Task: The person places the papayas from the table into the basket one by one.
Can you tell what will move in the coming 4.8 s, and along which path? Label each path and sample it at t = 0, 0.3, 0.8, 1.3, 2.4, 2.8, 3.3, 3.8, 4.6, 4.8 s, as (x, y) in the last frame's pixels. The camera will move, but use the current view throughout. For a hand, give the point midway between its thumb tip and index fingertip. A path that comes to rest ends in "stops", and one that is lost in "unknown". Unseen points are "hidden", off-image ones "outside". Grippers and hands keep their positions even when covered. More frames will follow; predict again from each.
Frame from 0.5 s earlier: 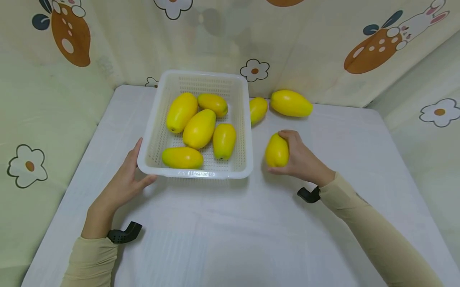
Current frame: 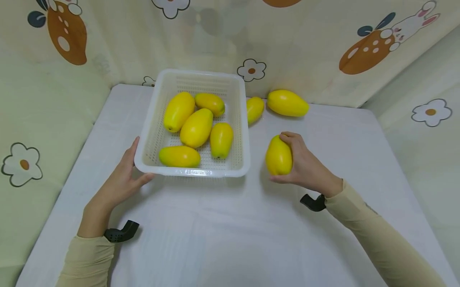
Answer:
yellow papaya: (279, 156) (279, 159) (264, 161) (246, 161) (233, 155) (229, 154) (225, 155) (221, 156) stops
right hand: (281, 158) (280, 161) (265, 163) (246, 162) (232, 153) (228, 149) (225, 153) (221, 155) (224, 159) (223, 158)

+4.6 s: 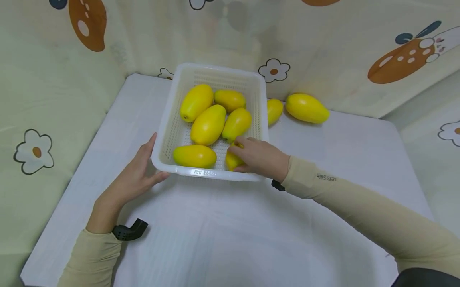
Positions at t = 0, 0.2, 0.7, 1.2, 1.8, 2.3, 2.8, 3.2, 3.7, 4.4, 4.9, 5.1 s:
yellow papaya: (273, 112) (273, 112) (273, 112) (273, 112) (273, 112) (273, 112) (273, 112) (273, 112) (273, 113) (274, 117) (275, 120) (275, 122)
right hand: (239, 162) (238, 161) (236, 159) (239, 158) (305, 119) (316, 108) (285, 111) (279, 111) (276, 114) unknown

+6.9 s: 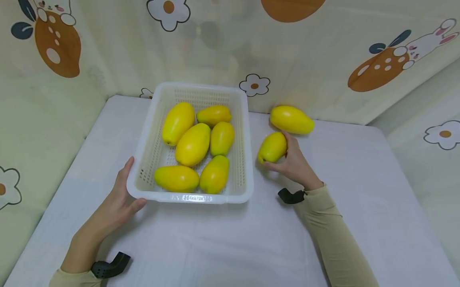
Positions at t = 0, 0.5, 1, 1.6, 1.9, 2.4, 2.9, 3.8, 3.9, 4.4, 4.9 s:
yellow papaya: (272, 148) (274, 144) (280, 136) (264, 147) (239, 165) (233, 168) (231, 169) (215, 169) (211, 171) (201, 169) (198, 171)
right hand: (279, 146) (281, 143) (289, 136) (270, 151) (245, 172) (236, 178) (233, 178) (218, 172) (214, 171) (208, 172) (208, 175)

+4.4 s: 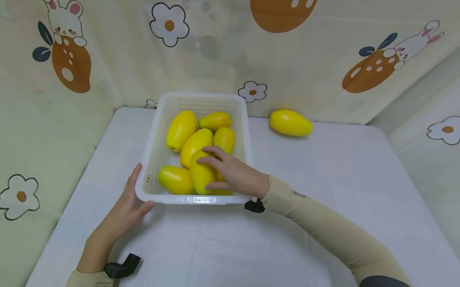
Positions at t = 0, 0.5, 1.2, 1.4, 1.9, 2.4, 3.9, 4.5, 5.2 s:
large yellow papaya: (291, 123) (291, 123) (291, 123) (291, 123) (291, 123) (291, 123) (292, 120) (289, 126) (288, 133)
right hand: (210, 174) (210, 178) (210, 178) (211, 175) (245, 122) (317, 93) (295, 119) (287, 121) (284, 126)

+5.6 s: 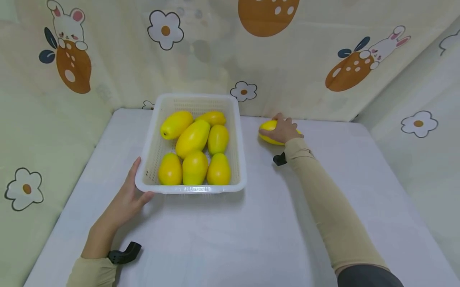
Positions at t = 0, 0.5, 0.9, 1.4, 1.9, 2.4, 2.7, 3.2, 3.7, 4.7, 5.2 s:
large yellow papaya: (278, 132) (280, 136) (281, 139) (282, 143) (283, 146) (284, 151) (284, 155) (284, 160) (284, 162) (297, 154) (290, 140)
right hand: (274, 127) (275, 130) (276, 133) (277, 136) (278, 141) (278, 146) (278, 150) (278, 155) (280, 155) (297, 147) (292, 135)

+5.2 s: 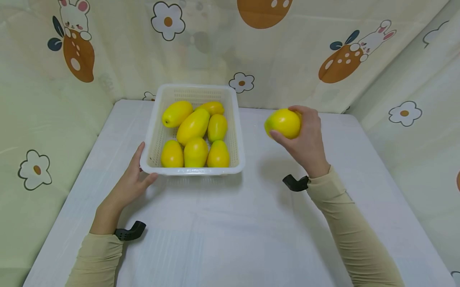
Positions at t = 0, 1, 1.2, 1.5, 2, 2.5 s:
large yellow papaya: (285, 124) (219, 143) (212, 150) (214, 149) (219, 132) (220, 125)
right hand: (287, 121) (222, 144) (218, 151) (219, 151) (223, 138) (235, 131)

